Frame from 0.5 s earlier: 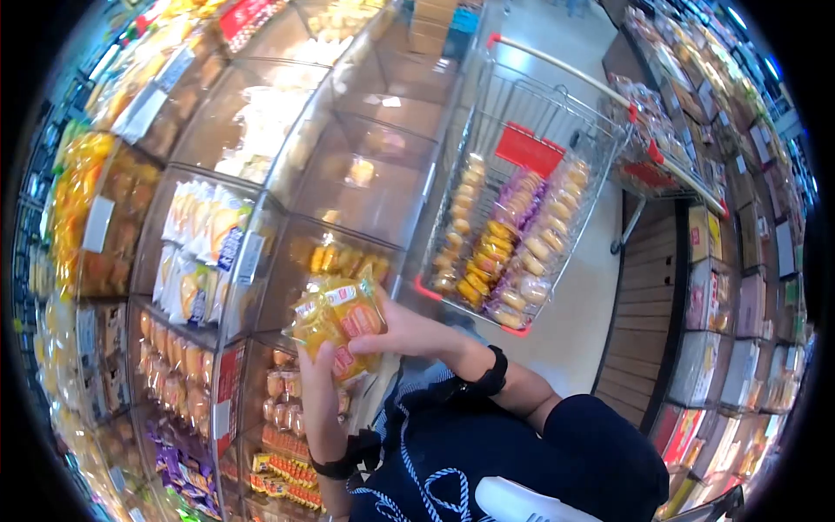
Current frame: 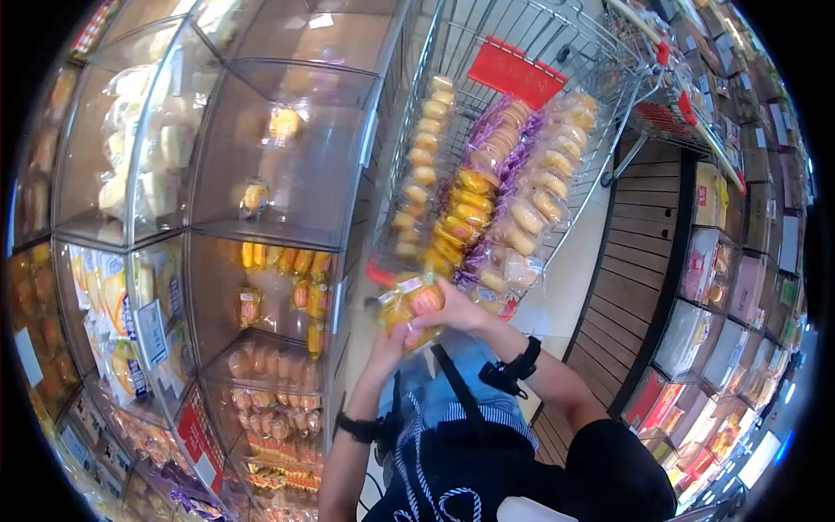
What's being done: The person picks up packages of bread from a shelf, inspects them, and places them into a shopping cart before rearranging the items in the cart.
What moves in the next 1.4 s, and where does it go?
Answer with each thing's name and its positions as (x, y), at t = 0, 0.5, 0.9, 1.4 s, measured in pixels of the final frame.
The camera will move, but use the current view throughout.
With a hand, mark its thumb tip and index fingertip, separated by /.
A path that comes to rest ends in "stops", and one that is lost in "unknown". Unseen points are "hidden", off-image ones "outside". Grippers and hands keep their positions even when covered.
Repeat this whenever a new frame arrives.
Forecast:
bunch of yellow bread packages: (411, 308) (443, 236) (439, 242) (436, 249)
left hand: (404, 319)/(408, 309) (447, 248)/(447, 250) (443, 255)/(431, 270) (434, 266)/(423, 266)
right hand: (416, 323)/(418, 278) (452, 253)/(461, 226) (450, 251)/(450, 223) (442, 268)/(444, 233)

